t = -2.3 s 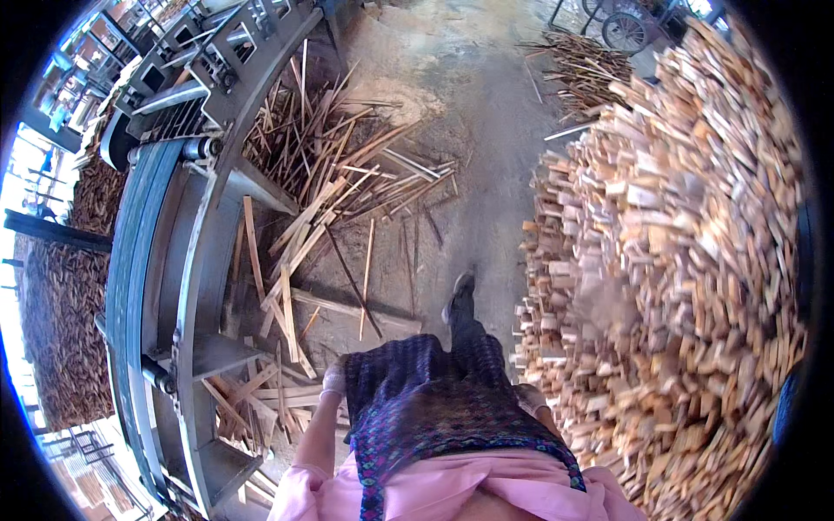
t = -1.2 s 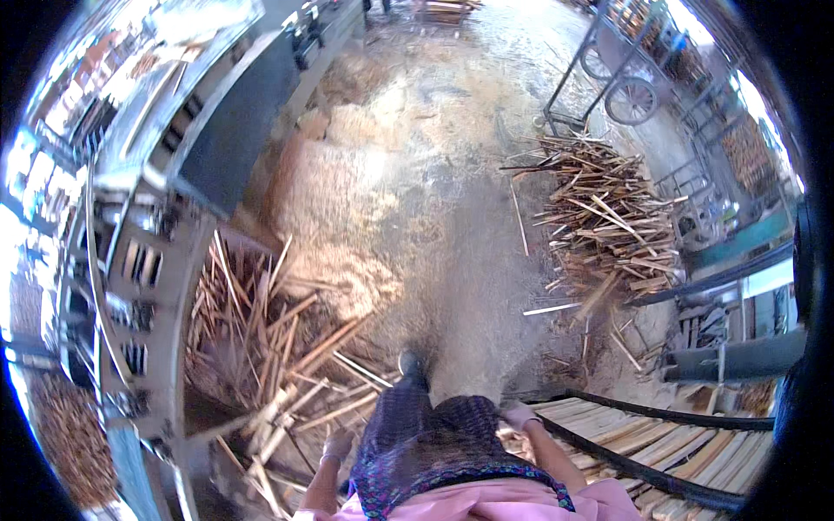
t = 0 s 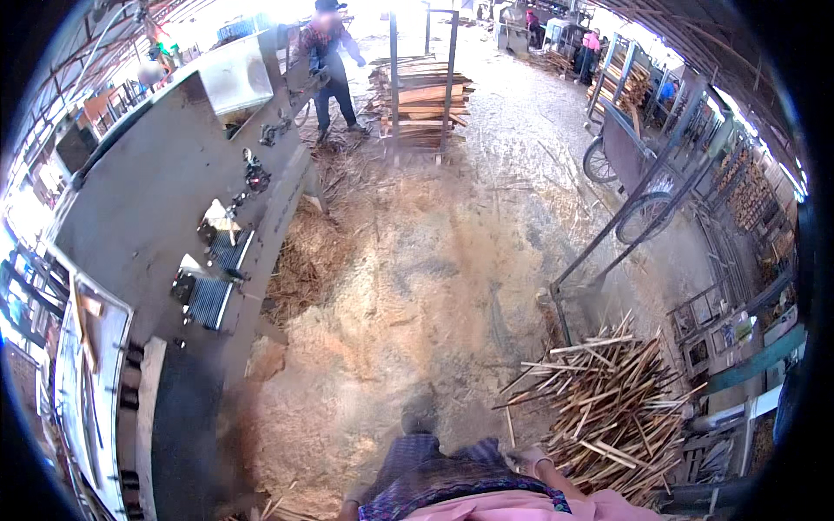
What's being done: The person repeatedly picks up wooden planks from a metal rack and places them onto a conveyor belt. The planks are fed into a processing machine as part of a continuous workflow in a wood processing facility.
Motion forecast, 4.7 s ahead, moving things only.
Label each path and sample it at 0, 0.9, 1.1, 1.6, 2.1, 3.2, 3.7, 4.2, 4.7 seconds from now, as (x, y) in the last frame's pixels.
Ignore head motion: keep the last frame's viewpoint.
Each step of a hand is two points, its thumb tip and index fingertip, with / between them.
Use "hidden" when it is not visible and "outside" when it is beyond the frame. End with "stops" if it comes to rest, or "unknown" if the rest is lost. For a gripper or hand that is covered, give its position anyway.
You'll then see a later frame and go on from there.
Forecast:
left hand: (374, 487)/(371, 489) (362, 328)/(359, 334) (355, 291)/(351, 298) (332, 215)/(330, 218) (346, 195)/(345, 200) (331, 107)/(329, 112) (346, 79)/(346, 83) (379, 69)/(383, 72) (392, 65)/(396, 70)
right hand: (519, 447)/(520, 445) (451, 220)/(458, 227) (440, 213)/(448, 222) (428, 189)/(435, 197) (397, 125)/(403, 131) (384, 82)/(384, 88) (386, 89)/(377, 90) (379, 87)/(381, 92) (380, 71)/(385, 75)

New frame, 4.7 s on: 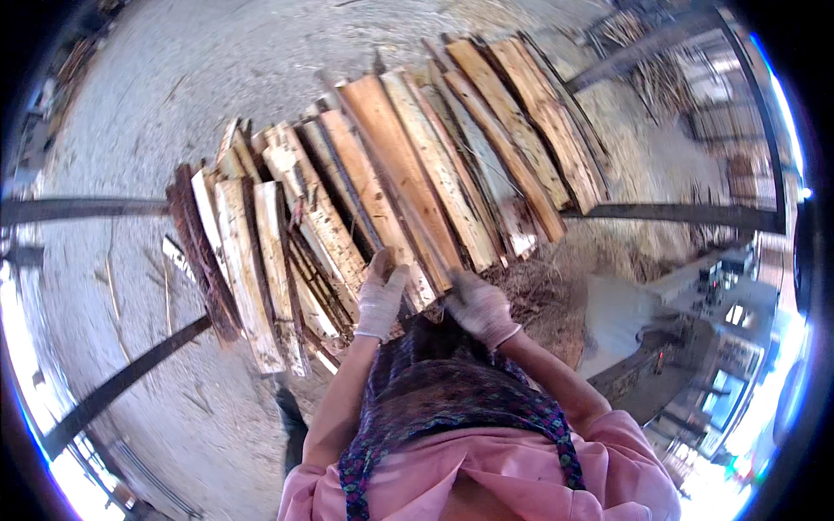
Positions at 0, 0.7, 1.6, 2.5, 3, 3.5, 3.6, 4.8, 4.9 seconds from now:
wide bark-edged orange planks: (388, 189) (368, 201) (380, 204) (580, 477) (609, 397) (593, 421) (599, 423) hidden hidden
narrow reddish bark-backed plank: (547, 120) (547, 120) (547, 120) (547, 120) (547, 120) (547, 120) (547, 120) (577, 186) (553, 204)
knotty golden plank: hidden hidden hidden hidden hidden hidden hidden (540, 163) (518, 196)
left hand: (407, 267)/(392, 250) (398, 259)/(386, 244) (398, 279)/(391, 275) (500, 429)/(538, 397) (336, 316)/(334, 285) (401, 348)/(391, 318) (401, 350)/(390, 321) (472, 262)/(457, 246) (510, 215)/(507, 217)
right hand: (447, 301)/(457, 273) (452, 274)/(475, 271) (408, 341)/(419, 312) (589, 492)/(578, 486) (627, 403)/(619, 407) (629, 415)/(631, 414) (628, 424)/(631, 422) (564, 231)/(586, 237) (526, 291)/(563, 283)

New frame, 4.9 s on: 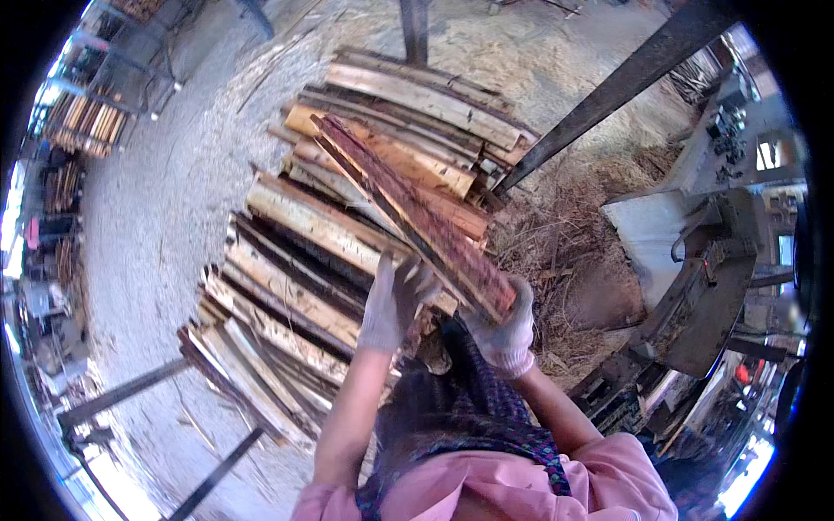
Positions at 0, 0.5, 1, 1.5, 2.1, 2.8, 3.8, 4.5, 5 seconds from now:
narrow reddish bark-backed plank: (424, 215) (386, 268) (386, 319) (585, 395) (693, 388) (691, 402) (691, 402) hidden hidden
knotty golden plank: (397, 224) (372, 274) (367, 318) (393, 334) (420, 346) (521, 358) (632, 470) (689, 343) (688, 330)
left hand: (386, 256)/(409, 245) (400, 301)/(404, 282) (401, 365)/(389, 326) (387, 364)/(391, 346) (420, 373)/(416, 354) (501, 420)/(499, 376) (551, 498)/(585, 456) (426, 397)/(418, 366) (458, 402)/(450, 373)
right hand: (465, 311)/(505, 279) (419, 305)/(430, 281) (379, 356)/(378, 331) (516, 430)/(570, 401) (693, 369)/(687, 381) (630, 438)/(642, 412) (614, 469)/(621, 453) (706, 341)/(699, 340) (701, 323)/(701, 324)

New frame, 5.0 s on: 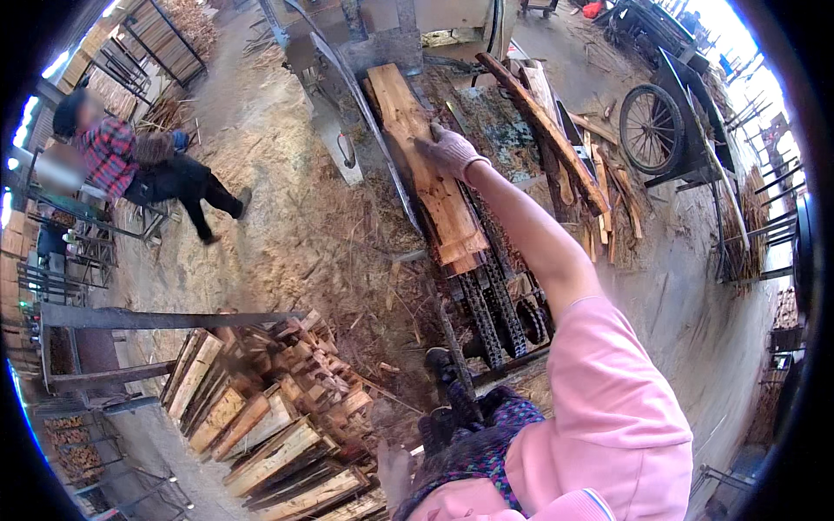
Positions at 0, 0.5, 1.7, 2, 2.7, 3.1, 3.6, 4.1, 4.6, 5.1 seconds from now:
knotty golden plank: (425, 163) (426, 168) (438, 198) (438, 198) (438, 198) (438, 198) (438, 198) (438, 198) (438, 198) hidden
broad pale plank: hidden hidden outside outside outside outside outside (356, 422) (490, 184) (418, 165)
left hand: (402, 454)/(385, 442) (403, 453)/(387, 440) (442, 520)/(433, 519) (423, 520)/outside outside outside outside (423, 497)/(401, 482) (425, 496)/(411, 489) (454, 517)/(443, 513)
right hand: (417, 142)/(433, 129) (419, 147)/(434, 131) (270, 404)/(254, 380) (273, 426)/(244, 404) outside/(391, 508) outside/(395, 509) outside (432, 485)/(425, 448) (494, 201)/(489, 202) (408, 169)/(413, 148)

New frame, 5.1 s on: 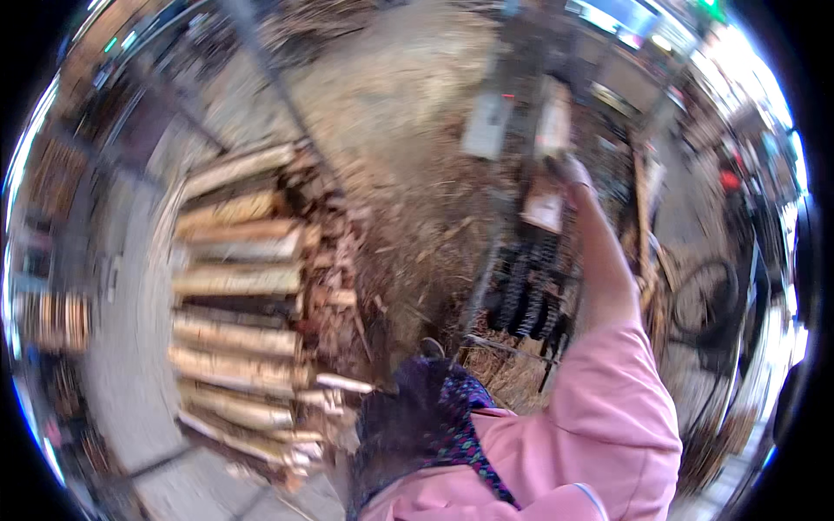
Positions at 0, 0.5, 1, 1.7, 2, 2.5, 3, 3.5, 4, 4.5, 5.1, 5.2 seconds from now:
broad pale plank: (550, 156) (559, 180) (559, 180) (559, 180) (559, 180) (559, 180) (559, 180) hidden hidden hidden hidden hidden
bunch of pale narrow planks with bark: (231, 426) (231, 426) (231, 422) (234, 437) (245, 435) (233, 371) (610, 253) (566, 157) (553, 155) (564, 196) hidden hidden
left hand: (339, 450)/(332, 440) (308, 433)/(303, 433) (292, 436)/(289, 451) (251, 443)/(266, 439) (280, 441)/(286, 440) (274, 416)/(261, 401) (359, 363)/(339, 332) (317, 400)/(309, 391) (322, 406)/(321, 399) (319, 445)/(316, 440) (301, 423)/(288, 432) (286, 413)/(272, 422)
right hand: (544, 151)/(554, 145) (472, 287)/(471, 250) (309, 439)/(310, 417) (282, 459)/(288, 447) (292, 459)/(300, 445) (299, 430)/(303, 385) (572, 319)/(610, 284) (560, 163)/(569, 171) (543, 157)/(559, 143) (568, 150)/(570, 150) (429, 313)/(418, 283) (367, 386)/(361, 356)

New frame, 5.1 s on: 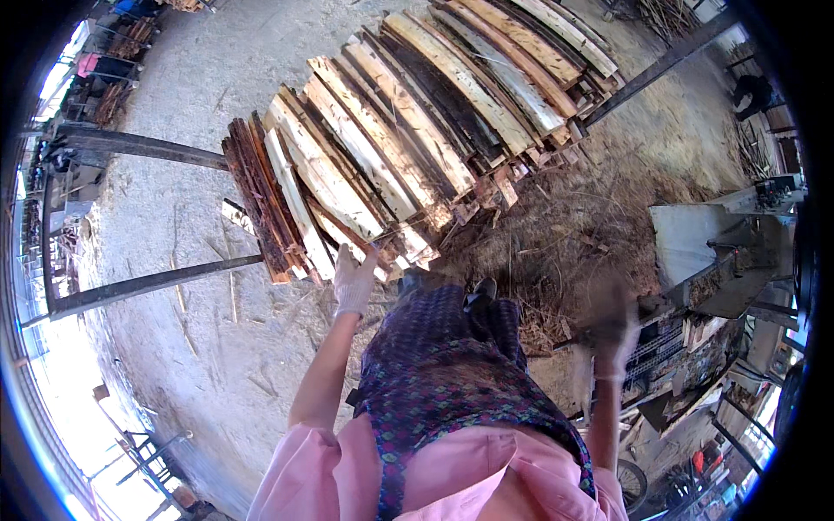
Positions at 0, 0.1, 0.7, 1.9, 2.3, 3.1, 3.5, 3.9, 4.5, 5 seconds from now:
bunch of wide yellow planks: (326, 169) (326, 169) (316, 161) (402, 136) (698, 340) (715, 321) (711, 314) (693, 333) (716, 334) hidden
left hand: (373, 253)/(342, 246) (370, 232)/(339, 223) (328, 232)/(319, 229) (392, 251)/(351, 206) (598, 377)/(650, 300) (414, 264)/(406, 250) (460, 268)/(457, 257) (427, 265)/(421, 247) (364, 272)/(343, 268) (368, 244)/(353, 234)
right hand: (600, 306)/(619, 281) (493, 297)/(507, 267) (367, 227)/(393, 238) (403, 198)/(433, 179) (651, 360)/(663, 349) (723, 306)/(714, 316) (721, 296)/(717, 316) (718, 302)/(717, 309) (711, 326)/(726, 321) (428, 188)/(477, 170)

